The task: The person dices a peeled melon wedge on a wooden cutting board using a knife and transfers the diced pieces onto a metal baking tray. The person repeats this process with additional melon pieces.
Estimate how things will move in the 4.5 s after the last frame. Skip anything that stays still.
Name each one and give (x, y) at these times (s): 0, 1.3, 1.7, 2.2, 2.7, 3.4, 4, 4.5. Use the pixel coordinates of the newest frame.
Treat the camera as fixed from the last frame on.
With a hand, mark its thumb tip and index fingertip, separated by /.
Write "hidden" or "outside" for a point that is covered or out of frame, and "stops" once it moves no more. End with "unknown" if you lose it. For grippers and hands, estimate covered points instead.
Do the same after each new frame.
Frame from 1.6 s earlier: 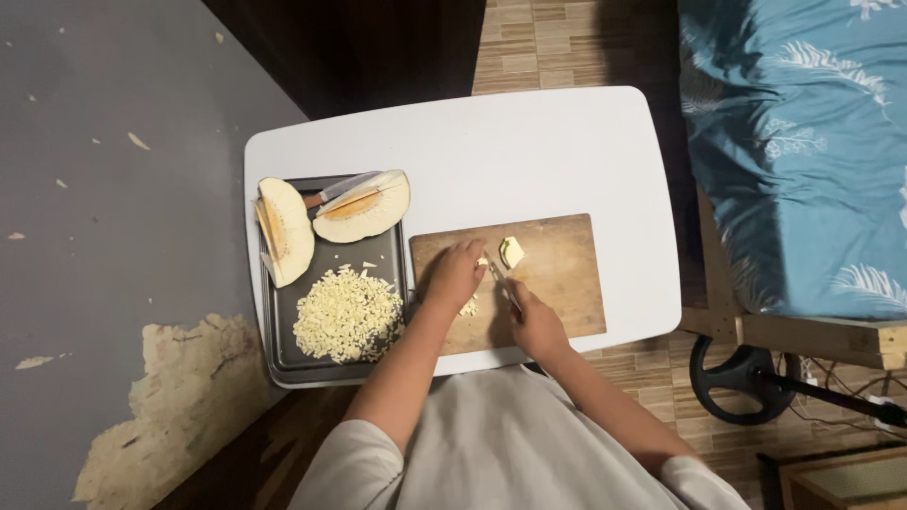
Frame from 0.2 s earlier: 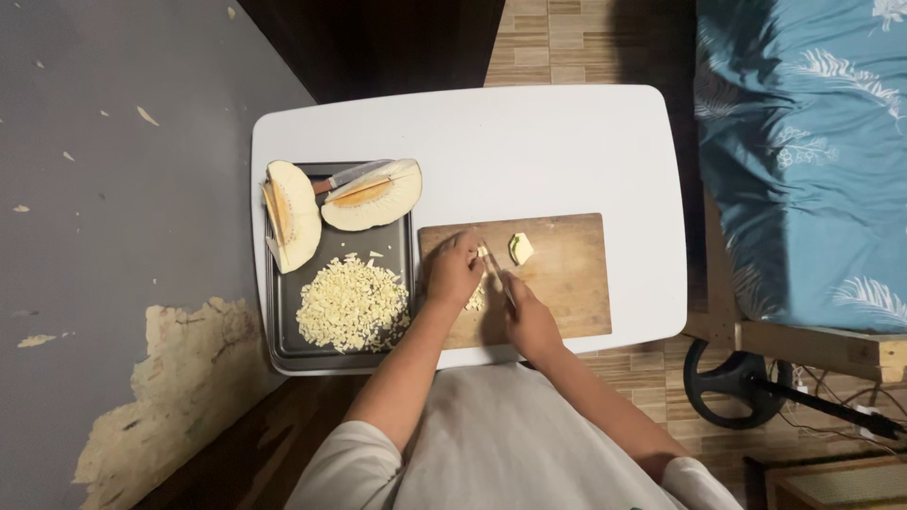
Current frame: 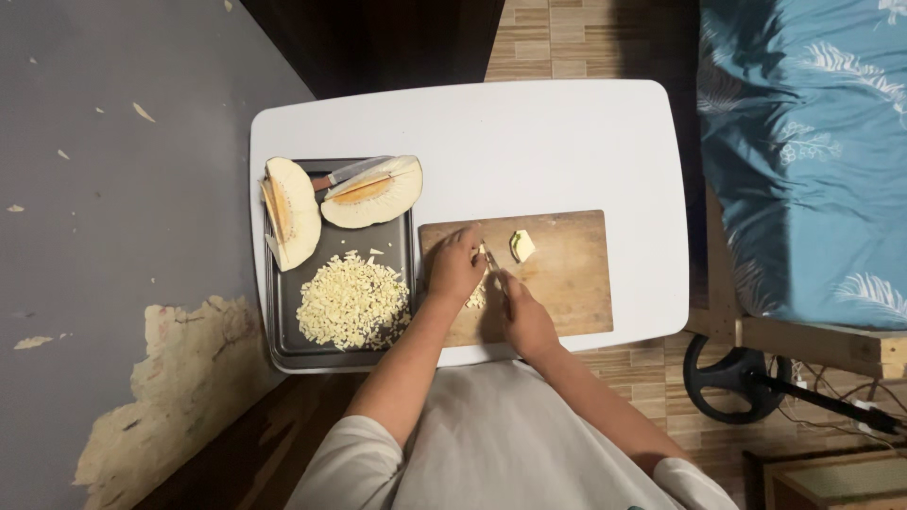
black-handled kitchen knife: (499, 275) (492, 263) (498, 284) (500, 275) (497, 272) (493, 274) (502, 264) (517, 284)
left hand: (479, 254)/(476, 226) (484, 255)/(476, 226) (480, 256)/(471, 228) (481, 258)/(469, 229) (479, 256)/(479, 222) (478, 256)/(475, 220) (461, 272)/(458, 243) (487, 317)/(471, 264)
right hand: (509, 305)/(503, 270) (495, 308)/(501, 263) (511, 327)/(508, 289) (508, 315)/(507, 280) (505, 316)/(505, 278) (508, 320)/(502, 277) (522, 301)/(512, 267) (535, 319)/(527, 287)

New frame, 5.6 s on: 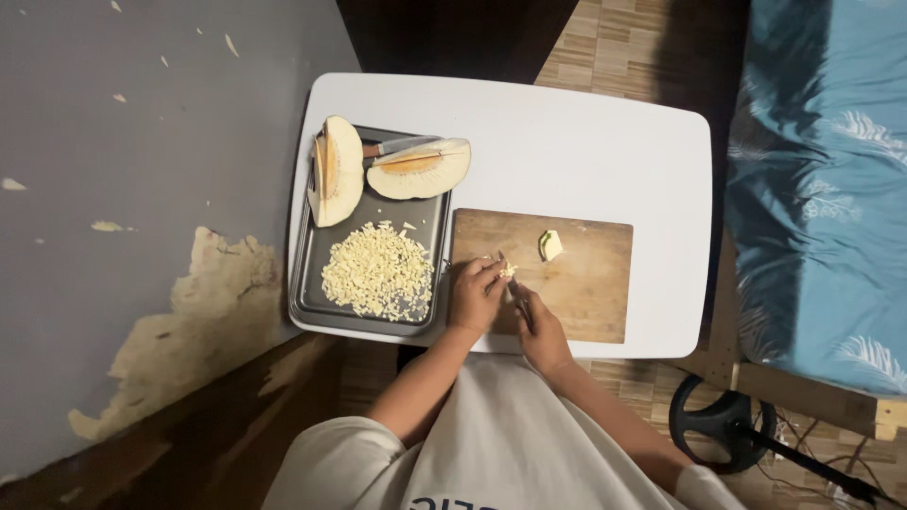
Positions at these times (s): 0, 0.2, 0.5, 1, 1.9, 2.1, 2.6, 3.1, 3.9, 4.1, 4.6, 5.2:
black-handled kitchen knife: (514, 288) (503, 285) (434, 272) (421, 262) (406, 276) (407, 284) (478, 271) (504, 265) (525, 280) (518, 290) (508, 294) (443, 274)
bunch of chopped melon bits: (505, 272) (495, 268) (425, 255) hidden hidden hidden hidden hidden hidden hidden hidden hidden
left hand: (507, 278)/(503, 263) (496, 275)/(493, 259) (427, 261)/(420, 243) (416, 296)/(416, 260) (393, 276)/(381, 236) (403, 289)/(400, 248) (382, 259)/(387, 241) (436, 269)/(438, 255) (498, 294)/(496, 267) (498, 287)/(490, 263) (500, 283)/(496, 274) (417, 268)/(413, 253)
right hand: (523, 316)/(520, 286) (509, 314)/(510, 284) (445, 302)/(440, 267) (433, 298)/(426, 263) (405, 297)/(410, 271) (407, 300)/(409, 278) (488, 306)/(486, 275) (540, 295)/(521, 269) (548, 308)/(535, 284) (538, 320)/(529, 291) (517, 317)/(517, 294) (466, 315)/(455, 280)

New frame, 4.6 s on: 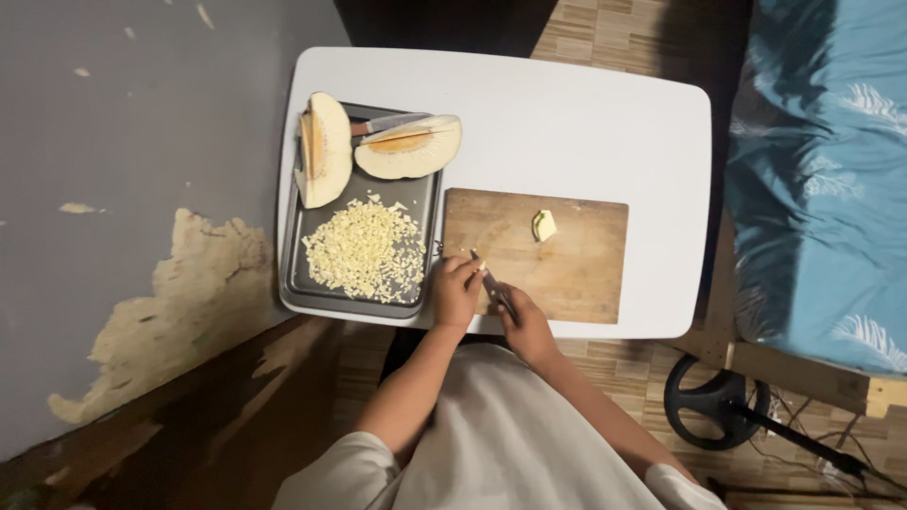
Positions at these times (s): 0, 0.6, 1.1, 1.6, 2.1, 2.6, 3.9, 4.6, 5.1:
black-handled kitchen knife: (492, 283) (425, 262) (433, 268) (471, 286) (456, 284) (408, 271) (522, 221) (542, 215) (525, 211)
pale angular melon slice: (544, 225) (544, 225) (544, 225) (544, 225) (544, 225) (544, 225) (518, 227) (512, 216) (514, 213)
pale angular melon slice: hidden hidden hidden hidden hidden hidden hidden (523, 231) (504, 240)
left hand: (484, 272)/(480, 263) (399, 256)/(395, 242) (387, 248)/(387, 236) (450, 262)/(456, 237) (445, 260)/(451, 247) (370, 244)/(372, 230) (365, 239)/(355, 214) (502, 247)/(512, 225) (496, 241)/(498, 232)
right hand: (500, 306)/(501, 283) (448, 304)/(437, 269) (441, 295)/(446, 272) (475, 317)/(482, 297) (459, 306)/(464, 288) (413, 298)/(422, 276) (506, 248)/(528, 247) (530, 241)/(537, 235) (521, 239)/(524, 231)

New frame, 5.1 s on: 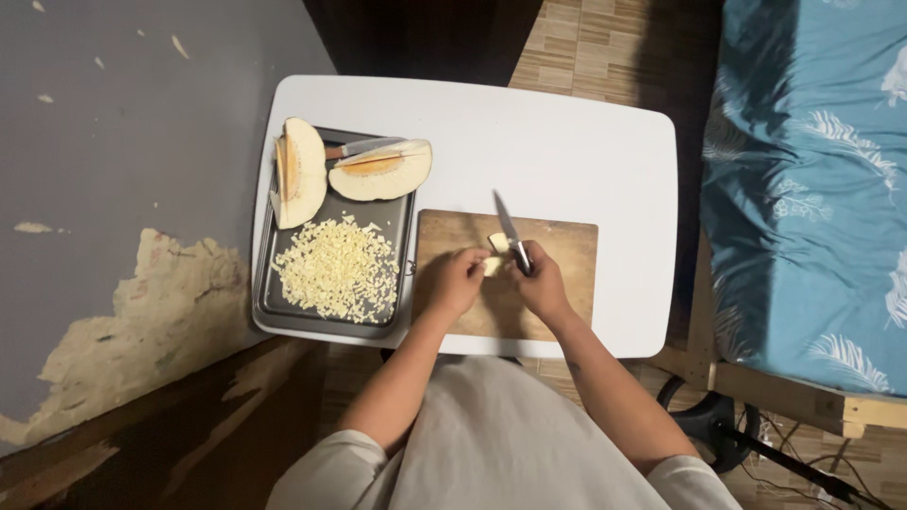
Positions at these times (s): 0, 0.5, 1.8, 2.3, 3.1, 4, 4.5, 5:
black-handled kitchen knife: (513, 237) (495, 281) (491, 279) (491, 282) (496, 287) (490, 282) stops
left hand: (484, 267)/(486, 257) (468, 283)/(465, 261) (477, 310)/(472, 272) (478, 310)/(473, 271) (483, 305)/(475, 272) (481, 316)/(475, 279) stops
right hand: (509, 264)/(512, 256) (512, 322)/(505, 282) (517, 319)/(502, 284) (520, 325)/(500, 286) (527, 325)/(503, 291) (518, 316)/(499, 284) (519, 325)/(497, 288) (515, 318)/(493, 280)

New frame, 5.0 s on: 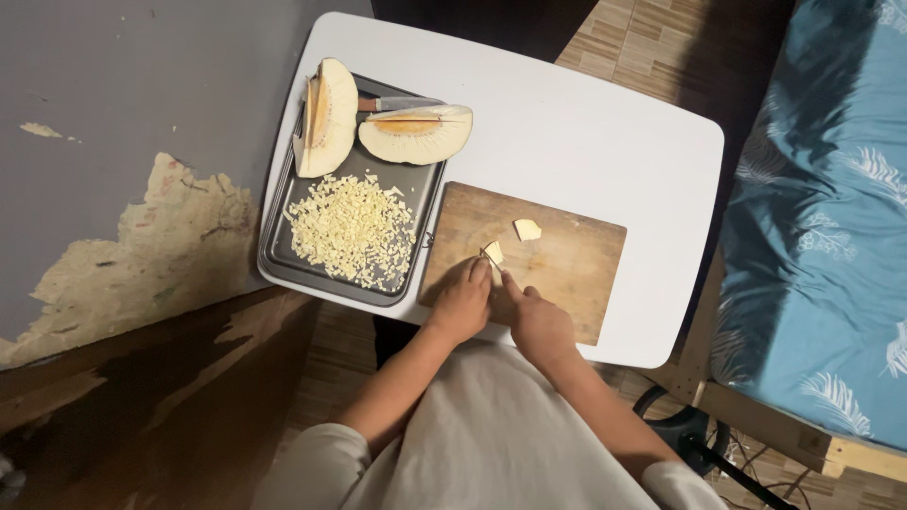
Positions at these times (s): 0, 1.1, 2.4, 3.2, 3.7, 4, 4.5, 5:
left hand: (485, 300)/(486, 265) (487, 302)/(482, 268) (482, 309)/(484, 275) (479, 307)/(482, 272) (479, 309)/(483, 273) (478, 296)/(486, 271) (482, 273)/(490, 244) (483, 274)/(486, 242)
right hand: (523, 313)/(506, 271) (523, 331)/(508, 284) (514, 326)/(504, 280) (518, 327)/(504, 284) (514, 324)/(500, 280) (515, 320)/(512, 285) (516, 321)/(511, 285) (521, 330)/(510, 285)

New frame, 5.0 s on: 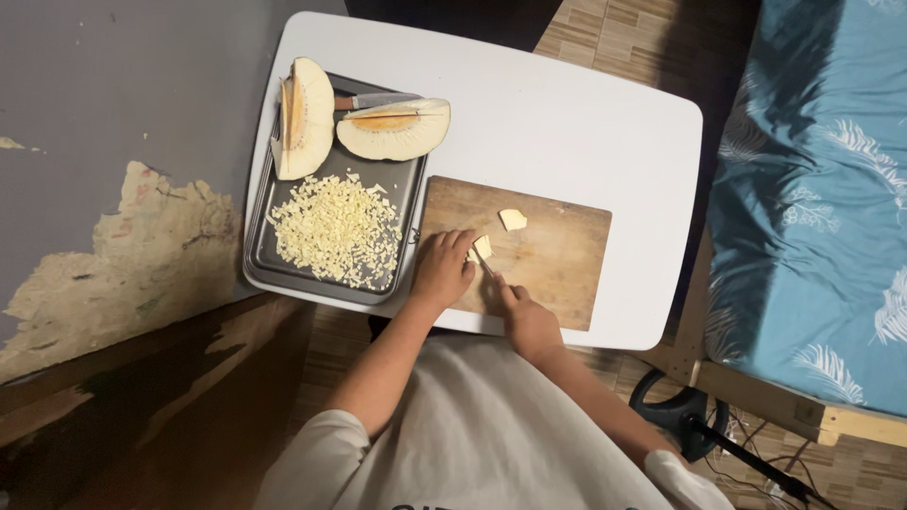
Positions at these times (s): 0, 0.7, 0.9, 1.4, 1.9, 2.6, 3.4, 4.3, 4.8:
black-handled kitchen knife: (490, 272) (502, 266) (500, 265) (494, 273) (473, 273) (470, 259) (473, 263) (469, 265) (463, 262)
pale angular melon slice: (483, 246) (494, 236) (498, 236) (489, 231) stops
bunch of thin melon strips: (472, 256) (477, 255) (476, 255) (468, 252) (461, 246) (459, 250) stops
left hand: (471, 264)/(472, 231) (478, 263)/(472, 229) (473, 263)/(472, 230) (459, 245)/(464, 221) (458, 253)/(466, 228) (457, 256)/(466, 226) (455, 254)/(457, 217) (454, 255)/(458, 217) (455, 255)/(452, 212)
right hand: (512, 318)/(498, 274) (515, 306)/(510, 267) (516, 309)/(511, 268) (498, 306)/(503, 278) (472, 312)/(481, 277) (472, 308)/(477, 263) (474, 305)/(480, 269) (475, 312)/(477, 266) (472, 311)/(470, 267)

